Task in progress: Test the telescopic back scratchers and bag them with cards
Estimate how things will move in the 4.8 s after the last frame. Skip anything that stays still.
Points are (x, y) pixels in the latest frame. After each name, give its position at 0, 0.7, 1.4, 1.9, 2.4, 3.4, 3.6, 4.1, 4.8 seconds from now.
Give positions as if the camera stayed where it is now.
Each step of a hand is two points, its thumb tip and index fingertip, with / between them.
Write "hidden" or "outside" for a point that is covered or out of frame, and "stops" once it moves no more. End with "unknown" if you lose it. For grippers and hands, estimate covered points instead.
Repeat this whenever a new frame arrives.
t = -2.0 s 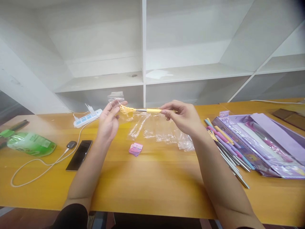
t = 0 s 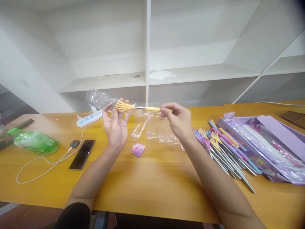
yellow back scratcher: (139, 107) (131, 112) (126, 110) (128, 109) (126, 109) (134, 113) (135, 113) (128, 112) (134, 112)
clear plastic bag: (110, 104) (109, 106) (116, 106) (123, 106) (124, 106) (131, 109) (133, 110) (126, 110) (128, 108)
left hand: (118, 108)/(114, 106) (129, 111)/(123, 106) (128, 110)/(126, 107) (140, 116)/(138, 112) (137, 115)/(137, 112) (144, 118)/(146, 118) (145, 120)/(146, 119) (140, 116)/(137, 115) (151, 126)/(149, 120)
right hand: (160, 108)/(160, 109) (150, 116)/(153, 116) (150, 122)/(150, 120) (147, 128)/(155, 125) (151, 126)/(150, 119) (152, 126)/(151, 128) (156, 124)/(153, 128) (156, 126)/(150, 129) (153, 125)/(148, 123)

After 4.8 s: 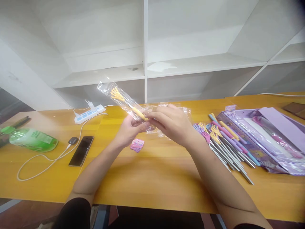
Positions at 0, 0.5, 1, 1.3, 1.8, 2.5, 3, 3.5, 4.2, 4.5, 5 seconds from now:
yellow back scratcher: (131, 107) (131, 106) (128, 104) (124, 104) (126, 113) (127, 127) (139, 137) (147, 142) (148, 142) stops
clear plastic bag: (124, 102) (122, 97) (118, 93) (113, 97) (111, 103) (125, 119) (138, 132) (146, 134) (149, 138) stops
small pink label card: (138, 144) (138, 144) (138, 144) (138, 144) (138, 144) (138, 142) hidden hidden (161, 125) (158, 126) (163, 120)
left hand: (150, 121)/(147, 114) (150, 124)/(149, 116) (148, 124)/(143, 112) (147, 119)/(140, 113) (149, 129)/(146, 126) (125, 100)/(126, 102) (140, 111)/(138, 114) (151, 120)/(146, 126) (152, 120)/(150, 124) (150, 121)/(152, 122) (156, 126)/(152, 123)
right hand: (151, 120)/(145, 118) (146, 117)/(154, 126) (144, 112)/(149, 117) (141, 120)/(144, 125) (144, 132)/(146, 137) (135, 150)/(139, 142) unknown

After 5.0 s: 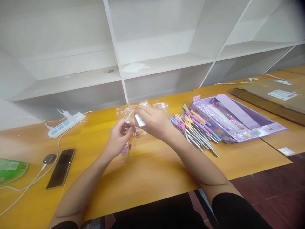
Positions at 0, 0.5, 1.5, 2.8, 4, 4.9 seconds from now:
small pink label card: (140, 120) (147, 113) (149, 111) (134, 114) (128, 128) (130, 121)
left hand: (135, 127)/(132, 124) (132, 131)/(135, 117) (122, 129)/(129, 113) (119, 129)/(128, 114) (113, 128)/(128, 114) (132, 125)/(138, 123)
right hand: (137, 118)/(137, 121) (136, 117)/(135, 117) (151, 100)/(144, 107) (139, 116)/(140, 115) (132, 126)/(130, 125) (134, 122)/(130, 123)

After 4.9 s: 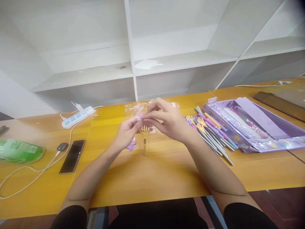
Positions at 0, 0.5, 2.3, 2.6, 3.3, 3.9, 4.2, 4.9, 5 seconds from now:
yellow back scratcher: (145, 140) (141, 140) (238, 102) hidden hidden hidden hidden hidden hidden
clear plastic bag: (144, 136) (141, 136) (235, 95) hidden hidden hidden hidden hidden hidden
small pink label card: (141, 118) (139, 114) (228, 73) (222, 83) (213, 101) stops
left hand: (144, 121)/(148, 121) (139, 119)/(143, 119) (129, 115)/(132, 109) (133, 118)/(137, 112) (136, 122)/(140, 117) (138, 129)/(139, 132) (138, 130)/(137, 134) (139, 132)/(140, 137) (140, 132)/(140, 137)
right hand: (147, 118)/(142, 119) (144, 123)/(142, 121) (231, 111)/(226, 108) unknown

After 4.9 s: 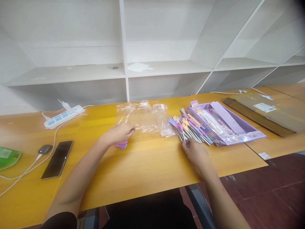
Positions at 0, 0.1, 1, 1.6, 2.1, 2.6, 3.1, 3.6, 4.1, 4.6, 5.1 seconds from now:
pink-claw back scratcher: (184, 137) (184, 136) (147, 135) (133, 124) (101, 112) (87, 109) (99, 110) (101, 109) (101, 110) (100, 108) (110, 105)
pink handle grip: (193, 122) (193, 122) (192, 116) (191, 113) (157, 117) (150, 101) (148, 107) (149, 106) (147, 107) (144, 108) (152, 103)
left hand: (132, 131)/(132, 136) (132, 132)/(132, 136) (153, 134)/(151, 141) (140, 122)/(140, 130) (108, 110)/(112, 112) (90, 107)/(99, 107) (89, 105)/(108, 109) (105, 109)/(112, 107) (108, 109)/(113, 108) (107, 108)/(111, 106) (94, 110)/(83, 92)
right hand: (184, 142)/(186, 146) (184, 142)/(187, 146) (179, 124)/(178, 128) (190, 117)/(192, 120) (160, 123)/(166, 126) (155, 104)/(154, 110) (155, 110)/(153, 113) (155, 109)/(154, 111) (153, 110)/(152, 113) (149, 111)/(147, 114) (156, 107)/(157, 110)

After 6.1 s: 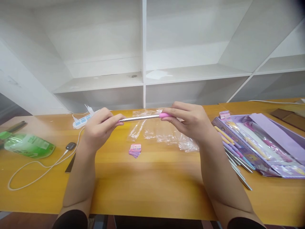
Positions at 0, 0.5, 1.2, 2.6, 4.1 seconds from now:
pink-claw back scratcher: (131, 119) (133, 121) (136, 126) (140, 127) (165, 110)
pink handle grip: (168, 115) (168, 118) (159, 124) (159, 126) (139, 121)
left hand: (121, 122)/(125, 119) (124, 122)/(128, 122) (135, 127)/(137, 126) (140, 128)/(143, 127) (140, 124)/(143, 122)
right hand: (164, 117)/(161, 115) (161, 119)/(161, 117) (153, 125)/(154, 122) (155, 127)/(157, 124) (156, 110)/(152, 110)

